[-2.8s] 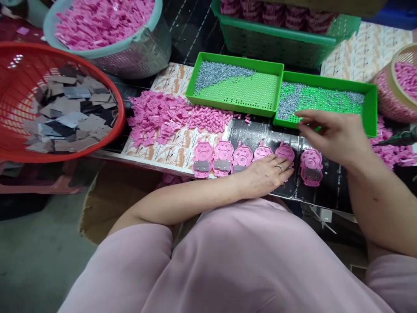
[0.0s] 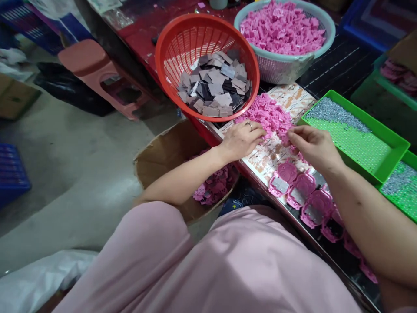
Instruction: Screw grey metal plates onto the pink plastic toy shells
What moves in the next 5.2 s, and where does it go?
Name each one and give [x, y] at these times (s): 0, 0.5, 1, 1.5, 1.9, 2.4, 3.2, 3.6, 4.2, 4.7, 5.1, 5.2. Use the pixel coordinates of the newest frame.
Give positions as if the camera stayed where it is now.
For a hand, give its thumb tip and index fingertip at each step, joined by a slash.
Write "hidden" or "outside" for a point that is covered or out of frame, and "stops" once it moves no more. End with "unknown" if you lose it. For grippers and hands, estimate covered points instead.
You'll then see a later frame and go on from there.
small pink plastic clip: hidden [267, 137] [278, 153] hidden hidden hidden hidden hidden hidden hidden hidden hidden
small pink plastic clip: hidden [325, 164] [334, 179] [293, 169] [286, 167] hidden hidden hidden hidden hidden hidden hidden
small pink plastic clip: hidden hidden hidden hidden hidden hidden [331, 167] [340, 181] [328, 200] [313, 180] [306, 176] [305, 176]
left hand: [262, 139]/[263, 134] [262, 139]/[266, 134] [274, 157]/[276, 152] [280, 190]/[284, 189] [280, 190]/[284, 190] [281, 190]/[285, 188] [263, 151]/[265, 145] [289, 172]/[293, 170] [326, 209]/[322, 205] [305, 201]/[308, 200] [298, 202]/[300, 200] [297, 202]/[300, 200]
right hand: [285, 135]/[283, 136] [325, 167]/[325, 161] [339, 181]/[336, 176] [301, 173]/[297, 169] [291, 172]/[289, 168] [285, 154]/[284, 150] [336, 173]/[334, 170] [343, 188]/[344, 182] [336, 209]/[331, 197] [321, 187]/[317, 181] [311, 181]/[308, 178] [311, 180]/[309, 179]

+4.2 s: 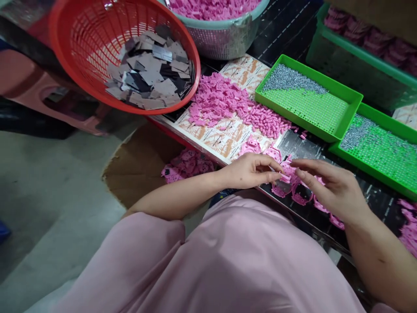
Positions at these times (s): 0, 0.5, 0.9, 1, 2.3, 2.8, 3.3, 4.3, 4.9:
small pink plastic clip: [289, 170] [278, 154] [272, 151] [272, 152] hidden hidden hidden hidden hidden
small pink plastic clip: hidden hidden hidden hidden [297, 173] [288, 161] hidden hidden hidden
left hand: [285, 179]/[285, 176] [267, 176]/[271, 175] [264, 179]/[268, 177] [263, 179]/[268, 177] [296, 177]/[296, 176] [285, 194]/[287, 186] [259, 166]/[266, 161] [239, 114]/[241, 113] [283, 131]/[287, 127]
right hand: [297, 177]/[291, 167] [285, 159]/[281, 154] [278, 156]/[276, 153] [276, 154]/[276, 154] [302, 183]/[301, 175] [294, 168]/[292, 164] [289, 173]/[292, 164] [291, 170]/[293, 168] [299, 167]/[300, 166]

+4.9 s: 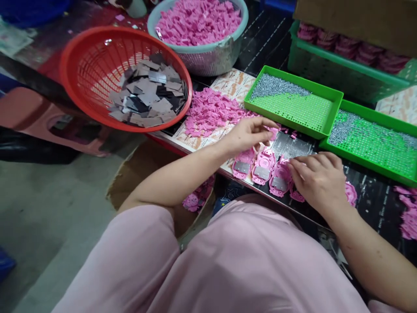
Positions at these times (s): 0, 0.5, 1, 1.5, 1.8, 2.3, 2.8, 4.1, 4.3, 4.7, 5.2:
small pink plastic clip: [274, 133] [317, 160] [302, 163] hidden hidden hidden hidden hidden hidden hidden hidden
small pink plastic clip: hidden hidden hidden hidden hidden hidden [320, 173] [325, 201] [342, 176] [319, 167] [324, 168]
left hand: [271, 133]/[275, 129] [314, 162]/[317, 155] [300, 199]/[304, 189] [303, 199]/[307, 190] [253, 123]/[258, 122] [233, 112]/[226, 103] [316, 171]/[323, 170] [324, 199]/[317, 203] [322, 184]/[324, 176] [322, 198]/[316, 197] [334, 191]/[330, 187]
right hand: [292, 165]/[292, 164] [316, 172]/[319, 161] [311, 170]/[305, 166] [309, 176]/[305, 166] [316, 172]/[317, 165] [342, 168]/[342, 164] [319, 181]/[322, 169] [341, 211]/[333, 204] [343, 185]/[338, 178] [324, 173]/[320, 170] [333, 173]/[331, 169]

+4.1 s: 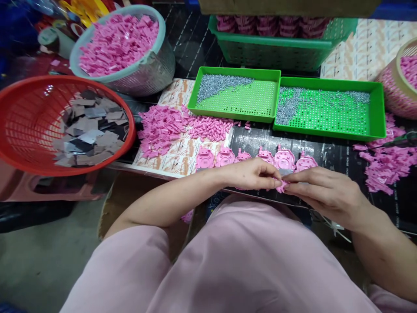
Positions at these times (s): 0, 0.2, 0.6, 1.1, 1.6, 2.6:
small pink plastic clip: [282, 186] [296, 156] [280, 151] [282, 152] hidden hidden
small pink plastic clip: hidden hidden hidden hidden [301, 165] [319, 155]
left hand: [281, 184]/[280, 188] [277, 170]/[281, 161] [285, 182]/[284, 181] [288, 173]/[288, 169] [310, 159]/[305, 158] [304, 175]/[313, 172]
right hand: [297, 191]/[285, 187] [299, 163]/[293, 158] [285, 156]/[283, 153] [291, 154]/[289, 151] [300, 176]/[308, 167] [324, 163]/[322, 157]

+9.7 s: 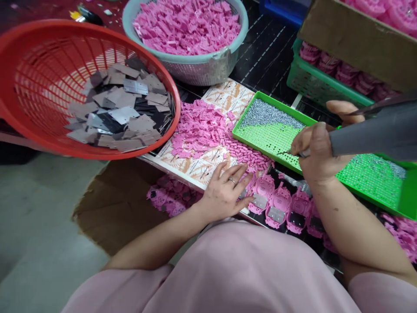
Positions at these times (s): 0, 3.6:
left hand: [254, 196]/[252, 175] [271, 206]/[269, 184]
right hand: [321, 125]/[339, 112] [325, 126]/[336, 122]

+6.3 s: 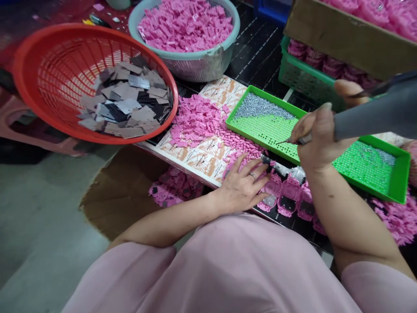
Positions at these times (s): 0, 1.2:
left hand: [271, 193]/[269, 177] [276, 204]/[278, 179]

